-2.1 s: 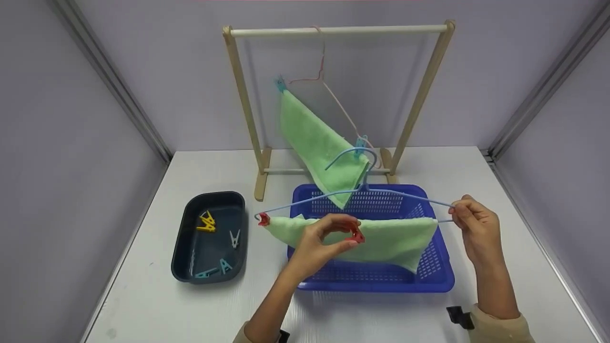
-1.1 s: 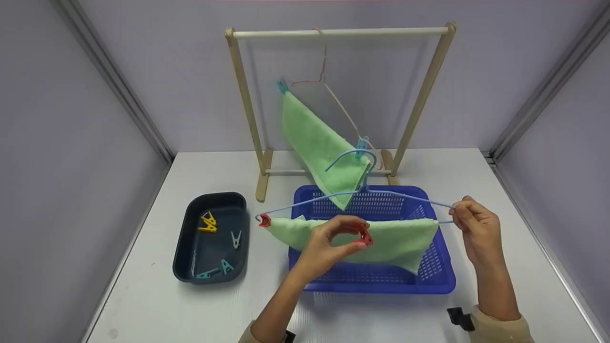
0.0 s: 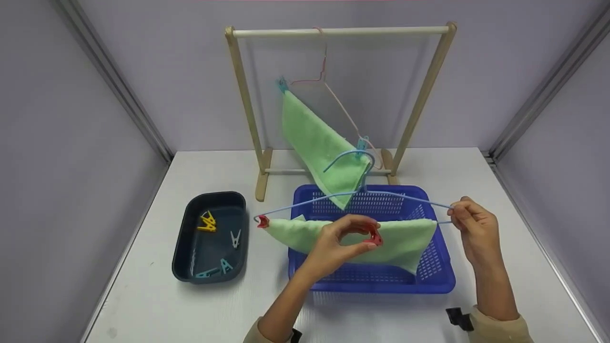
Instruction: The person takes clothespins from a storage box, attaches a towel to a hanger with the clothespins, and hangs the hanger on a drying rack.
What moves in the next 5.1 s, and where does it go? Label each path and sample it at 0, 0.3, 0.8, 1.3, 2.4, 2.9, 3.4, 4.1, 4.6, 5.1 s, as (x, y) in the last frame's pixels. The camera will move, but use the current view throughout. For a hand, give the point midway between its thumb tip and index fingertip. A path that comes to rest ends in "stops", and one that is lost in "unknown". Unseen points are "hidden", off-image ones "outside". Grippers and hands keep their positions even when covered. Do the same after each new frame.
red clothespin: (376, 235) (377, 235) (381, 235) (384, 236) (394, 235) (399, 234) (402, 234) (406, 234) (411, 234) (411, 232)
left hand: (374, 235) (376, 235) (380, 234) (383, 235) (393, 235) (398, 233) (401, 233) (406, 234) (411, 233) (413, 232)

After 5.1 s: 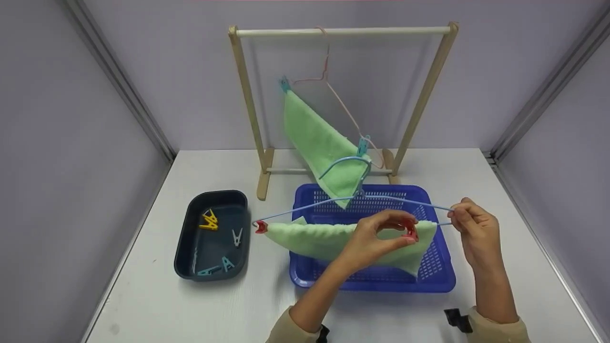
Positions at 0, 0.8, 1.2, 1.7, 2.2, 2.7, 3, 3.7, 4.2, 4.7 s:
red clothespin: (412, 232) (412, 229) (417, 229) (421, 227) (424, 224) (425, 222) stops
left hand: (413, 231) (414, 227) (417, 227) (421, 225) (421, 220) (422, 220) (424, 221) (431, 226) (435, 223) (437, 225)

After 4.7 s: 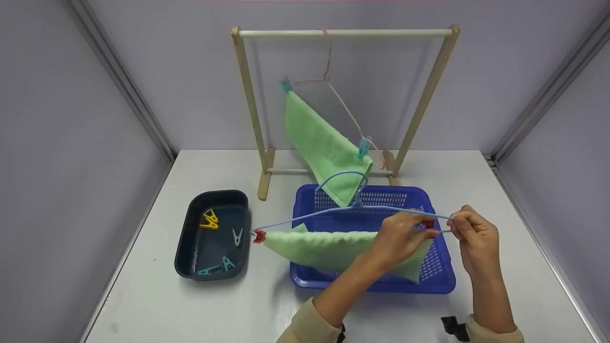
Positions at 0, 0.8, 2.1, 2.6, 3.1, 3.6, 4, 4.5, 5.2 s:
blue clothes hanger: (356, 206) (370, 201) (378, 198) (380, 197) (381, 197) (378, 195) (372, 193) (370, 189) (362, 187)
light green towel: (351, 250) (355, 251) (364, 251) (365, 251) (365, 252) (363, 250) (358, 248) (354, 247) (349, 246)
red clothespin: (429, 225) (437, 230) (442, 231) (444, 232) (444, 233) (441, 234) (435, 234) (432, 235) (426, 233)
red clothespin: (259, 236) (266, 227) (272, 223) (275, 221) (275, 219) (276, 216) (272, 211) (271, 207) (265, 204)
left hand: (437, 227) (415, 232) (315, 220) (267, 218) (266, 214) (267, 210) (264, 207) (262, 204) (255, 200)
right hand: (450, 219) (457, 221) (464, 222) (466, 222) (467, 223) (464, 226) (462, 230) (459, 232) (455, 233)

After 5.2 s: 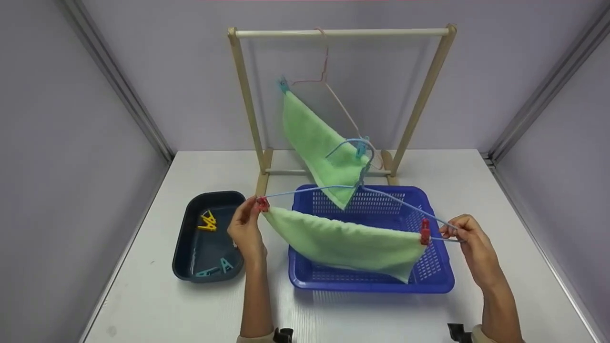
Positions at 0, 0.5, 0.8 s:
blue clothes hanger: (360, 186) (356, 169) (351, 153)
light green towel: (348, 245) (346, 237) (346, 230)
red clothespin: (263, 204) (262, 189) (262, 171)
left hand: (253, 201) (252, 186) (254, 168)

